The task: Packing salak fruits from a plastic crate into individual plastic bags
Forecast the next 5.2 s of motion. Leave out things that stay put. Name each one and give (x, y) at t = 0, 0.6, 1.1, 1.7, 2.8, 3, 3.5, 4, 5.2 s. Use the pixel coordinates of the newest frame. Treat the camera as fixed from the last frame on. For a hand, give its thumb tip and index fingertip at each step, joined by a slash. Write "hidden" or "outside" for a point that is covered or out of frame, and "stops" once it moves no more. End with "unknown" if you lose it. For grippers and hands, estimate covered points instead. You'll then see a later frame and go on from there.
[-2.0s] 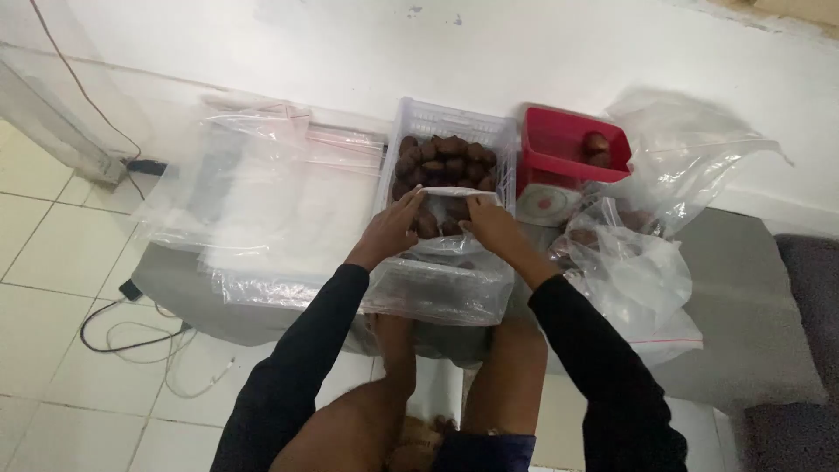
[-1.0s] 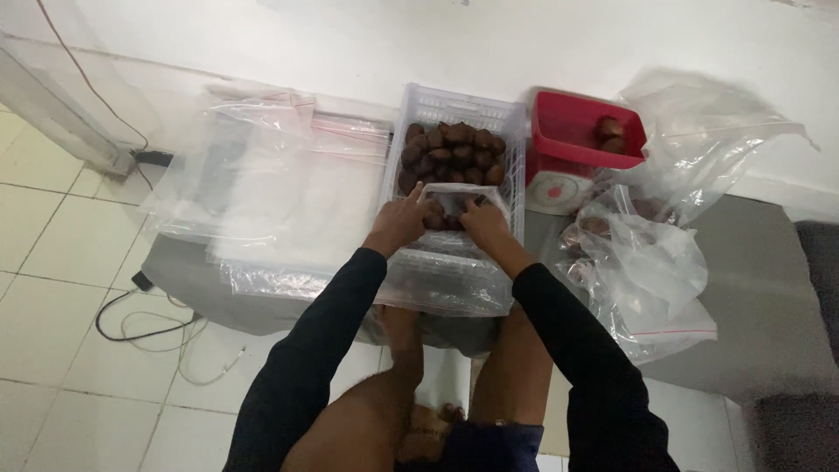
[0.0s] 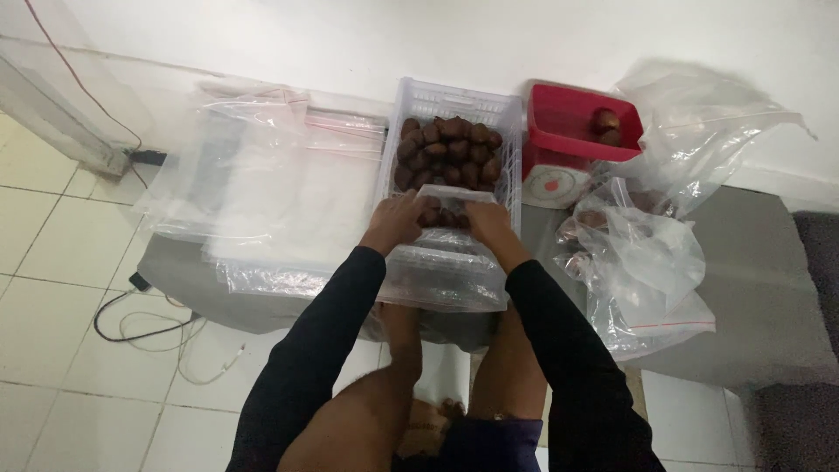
left hand: (415, 226)/(422, 208) (413, 213)/(416, 201) (428, 213)/(420, 197) (425, 217)/(422, 187) (418, 218)/(421, 186) stops
right hand: (477, 221)/(475, 222) (522, 149)/(529, 153) (591, 112)/(623, 106) (585, 125)/(613, 123) (469, 216)/(468, 202) (466, 214)/(471, 212) (473, 230)/(479, 223) (478, 219)/(482, 221) (473, 218)/(481, 215)

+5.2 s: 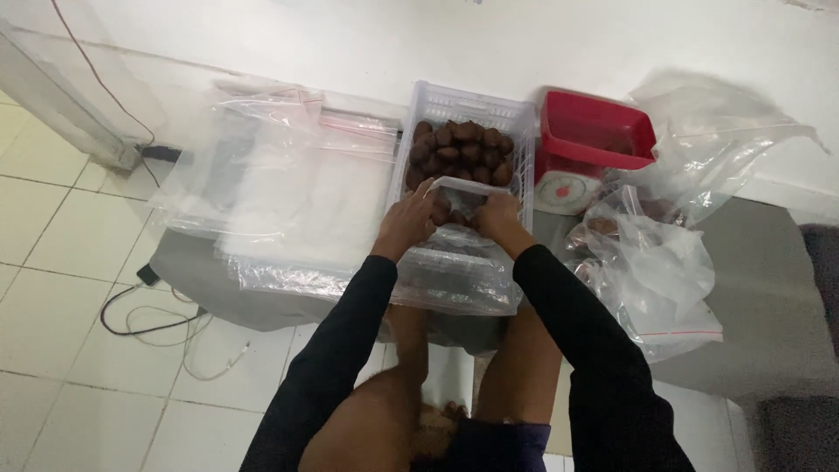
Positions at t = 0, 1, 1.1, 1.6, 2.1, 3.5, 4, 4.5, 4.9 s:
brown salak fruit: (621, 149) (621, 149) (621, 149) (621, 149) (621, 149) (601, 97) (472, 209) hidden hidden
left hand: (430, 224)/(434, 195) (437, 206)/(433, 177) (435, 211)/(432, 181) (433, 214)/(432, 184) (429, 219)/(431, 191) (431, 221)/(434, 182) (430, 220)/(431, 188) (426, 211)/(429, 196) (415, 210)/(418, 177)
right hand: (483, 223)/(491, 220) (494, 204)/(492, 204) (493, 205)/(491, 203) (490, 209)/(488, 210) (475, 216)/(482, 215) (591, 109)/(603, 91) (476, 217)/(471, 191) (471, 220)/(470, 200) (488, 207)/(490, 187)

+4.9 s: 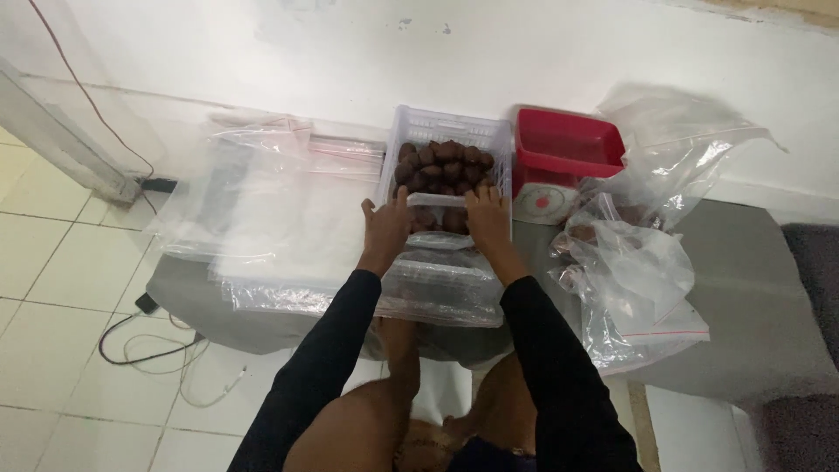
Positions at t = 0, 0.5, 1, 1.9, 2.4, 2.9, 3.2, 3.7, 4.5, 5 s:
clear plastic zip bag: (438, 223) (442, 227) (440, 223) (439, 226) (440, 226) (447, 225) (447, 226) (453, 229) stops
left hand: (400, 222)/(401, 191) (401, 222)/(404, 203) (418, 204)/(411, 192) (415, 218)/(408, 199) (399, 211)/(402, 197) (387, 211)/(392, 196) (386, 207)/(388, 197) (390, 199)/(387, 198) (406, 210)/(394, 205) (403, 213)/(394, 219)
right hand: (472, 218)/(472, 198) (479, 225)/(483, 219) (471, 221)/(477, 211) (468, 219)/(475, 219) (487, 222)/(492, 223) (508, 219)/(509, 214) (514, 227)/(513, 219) (518, 230)/(524, 221) (503, 228)/(510, 237) (512, 228)/(512, 228)

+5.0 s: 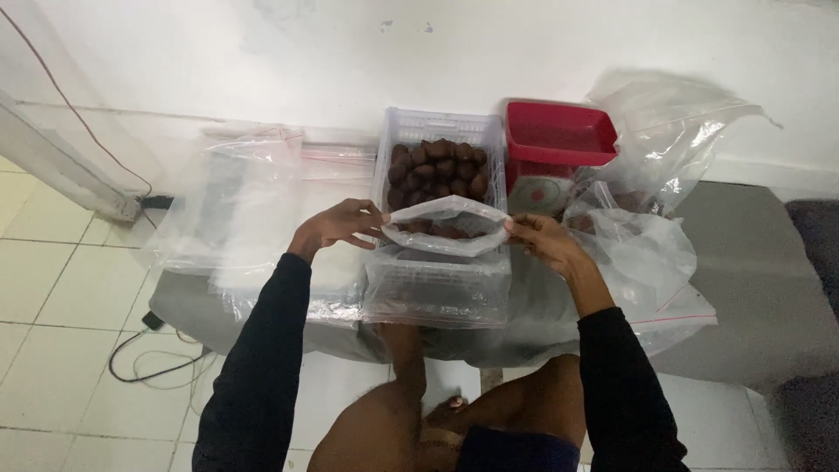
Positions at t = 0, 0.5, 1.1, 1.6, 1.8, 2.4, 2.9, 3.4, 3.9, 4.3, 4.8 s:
left hand: (392, 217)/(384, 223) (399, 207)/(393, 209) (390, 211)/(383, 210) (376, 209)/(370, 208) (380, 210)/(374, 208) (415, 220)/(392, 231) (400, 226)/(395, 219) (393, 228)/(379, 232) (373, 224)/(368, 231) (365, 222)/(362, 227) (368, 223)/(360, 230)
right hand: (504, 225)/(504, 224) (494, 225)/(501, 224) (505, 229)/(517, 228) (512, 237)/(514, 228) (516, 237)/(517, 229) (489, 239)/(502, 245) (497, 238)/(507, 240) (508, 237)/(519, 243) (520, 237)/(526, 240) (518, 241)/(521, 230) (515, 243)/(521, 237)

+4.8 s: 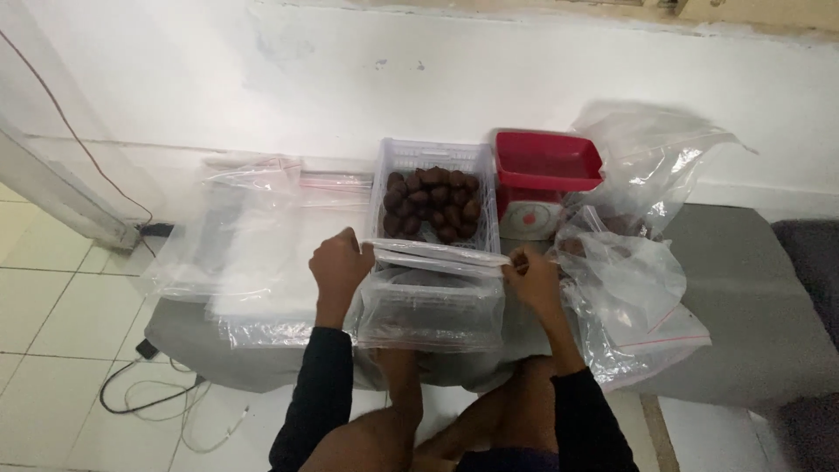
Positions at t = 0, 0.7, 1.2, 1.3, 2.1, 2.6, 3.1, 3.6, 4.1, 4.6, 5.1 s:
left hand: (361, 248)/(354, 255) (383, 255)/(373, 256) (383, 266)/(385, 259) (384, 269)/(384, 262) (356, 260)/(350, 262) (364, 266)/(360, 263) (374, 263)/(371, 270) (379, 266)/(379, 264) (370, 267)/(362, 265) (354, 259)/(351, 252) (367, 261)/(362, 258)
right hand: (505, 265)/(511, 260) (490, 258)/(490, 259) (490, 261)/(495, 257) (490, 261)/(497, 260) (510, 264)/(514, 259) (503, 269)/(509, 268) (496, 259)/(497, 263) (503, 255)/(503, 257) (508, 265)/(517, 265) (524, 266)/(532, 262) (511, 269)/(519, 264)

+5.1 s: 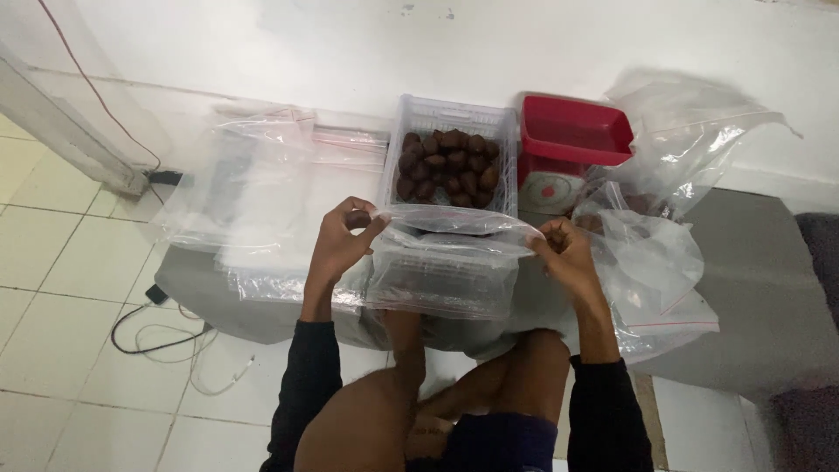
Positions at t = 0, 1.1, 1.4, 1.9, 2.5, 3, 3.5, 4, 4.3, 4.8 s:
clear plastic zip bag: (454, 239) (460, 243) (457, 240) (457, 241) (459, 240) (461, 239) (465, 249) (459, 254) (464, 251) (466, 254)
left hand: (385, 221)/(380, 217) (396, 229)/(384, 229) (375, 224)/(368, 224) (369, 222)/(372, 218) (384, 217)/(382, 223) (381, 215)/(383, 222) (399, 237)/(395, 234) (369, 238)/(374, 230) (364, 232)/(372, 216) (372, 234)/(376, 229)
right hand: (531, 240)/(539, 235) (531, 241)/(539, 243) (540, 248)/(549, 246) (542, 247)/(543, 240) (542, 229)/(538, 232) (548, 233)/(543, 228) (536, 248)/(546, 249) (553, 252)/(561, 250) (569, 251)/(568, 242) (556, 259)/(558, 249)

